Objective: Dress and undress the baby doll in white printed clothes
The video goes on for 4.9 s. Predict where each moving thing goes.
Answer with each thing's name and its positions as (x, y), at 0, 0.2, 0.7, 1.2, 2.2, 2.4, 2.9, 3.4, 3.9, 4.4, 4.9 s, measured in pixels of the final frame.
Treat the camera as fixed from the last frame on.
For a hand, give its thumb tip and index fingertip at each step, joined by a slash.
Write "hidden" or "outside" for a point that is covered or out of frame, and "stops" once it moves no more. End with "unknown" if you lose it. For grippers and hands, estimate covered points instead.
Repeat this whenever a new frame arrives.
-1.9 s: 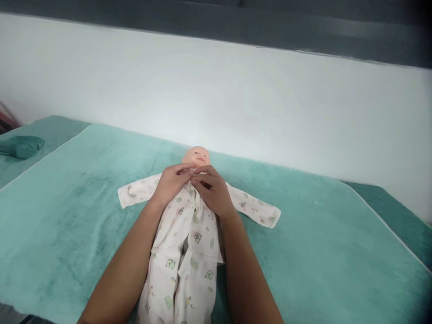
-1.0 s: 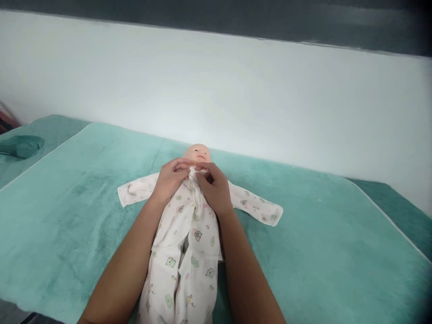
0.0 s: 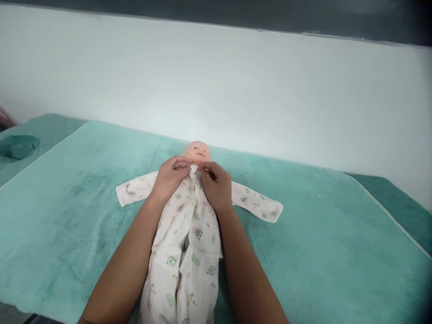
left hand: (193, 168)/(191, 163) (193, 172)/(194, 165) (196, 169)/(196, 170) (194, 168)/(191, 171) (194, 169)/(193, 168) (193, 172)/(192, 164) (191, 174)/(192, 161) (193, 170)/(193, 172) (190, 169)/(193, 167) (193, 168)/(195, 170) (194, 169)/(195, 173)

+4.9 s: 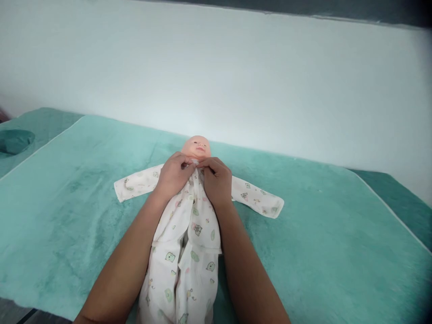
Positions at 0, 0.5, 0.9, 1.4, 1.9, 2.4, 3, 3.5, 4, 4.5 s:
left hand: (193, 164)/(194, 168) (192, 162)/(191, 168) (188, 157)/(188, 164) (192, 176)/(193, 181) (191, 177)/(191, 182) (192, 176)/(186, 185) (194, 179)/(191, 185) (195, 179)/(189, 186) (195, 182)/(190, 189) (190, 191)/(188, 197)
right hand: (208, 168)/(197, 169) (209, 170)/(195, 169) (208, 166)/(197, 161) (194, 186)/(198, 188) (192, 185)/(198, 187) (198, 182)/(198, 182) (193, 187)/(194, 181) (193, 188)/(194, 180) (190, 192)/(193, 183) (196, 181)/(199, 183)

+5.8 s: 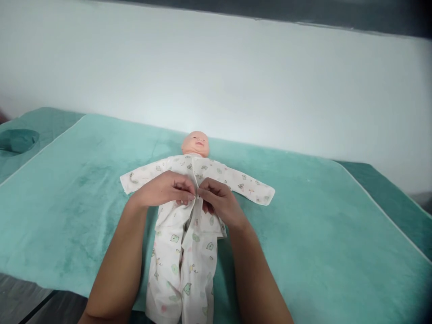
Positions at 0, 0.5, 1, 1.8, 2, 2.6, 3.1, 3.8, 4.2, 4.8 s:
left hand: (194, 197)/(193, 199) (197, 194)/(194, 193) (197, 195)/(192, 193) (196, 198)/(193, 193) (194, 199)/(191, 194) (188, 198)/(189, 195) (187, 199)/(187, 197) (191, 206)/(194, 205) (189, 189)/(193, 193) (162, 192)/(161, 207)
right hand: (196, 188)/(204, 198) (195, 187)/(203, 200) (197, 187)/(199, 199) (191, 204)/(199, 197) (190, 205)/(199, 197) (191, 205)/(199, 198) (193, 196)/(198, 197) (197, 193)/(200, 193) (216, 177)/(217, 181) (194, 220)/(185, 212)

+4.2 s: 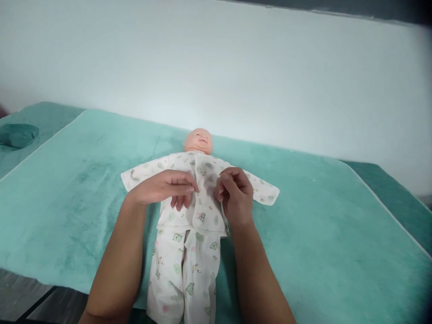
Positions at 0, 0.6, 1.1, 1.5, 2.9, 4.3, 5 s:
white printed baby shirt: (195, 189) (196, 191) (196, 198) (199, 200) (196, 194) (195, 187) (194, 188)
white printed baby pants: (184, 272) (184, 272) (184, 272) (184, 272) (184, 272) (184, 272) (182, 290)
left hand: (193, 187)/(196, 192) (164, 190)/(163, 205) (156, 234)/(161, 228) (148, 231)/(149, 231) (114, 172)/(115, 161) (114, 173)/(118, 163) (114, 172)/(120, 166)
right hand: (221, 176)/(222, 180) (198, 220)/(188, 211) (221, 241)/(216, 237) (221, 246)/(224, 252) (271, 208)/(269, 201) (185, 254)/(177, 256) outside

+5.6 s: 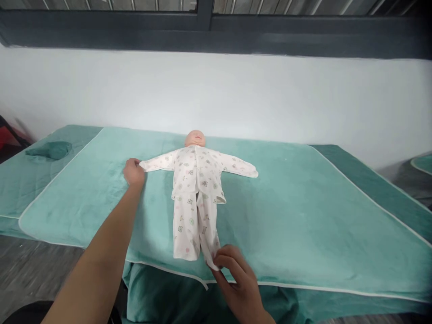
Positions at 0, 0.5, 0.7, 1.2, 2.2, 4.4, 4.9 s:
left hand: (136, 167)/(139, 163) (137, 161)/(138, 161) (139, 163)/(139, 161) (162, 171)/(163, 171) (175, 181)/(177, 176) (105, 245)/(117, 220) (106, 236)/(117, 225)
right hand: (216, 261)/(214, 266) (225, 190)/(226, 184) (216, 169)/(218, 164) (218, 171)/(218, 180) (217, 181)/(212, 172) (278, 269)/(261, 254) (269, 266)/(257, 249)

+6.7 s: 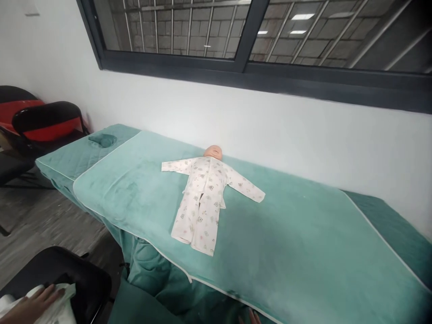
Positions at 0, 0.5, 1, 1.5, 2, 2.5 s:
white baby bodysuit with teal print: hidden (135, 293) (243, 218) (262, 219) stops

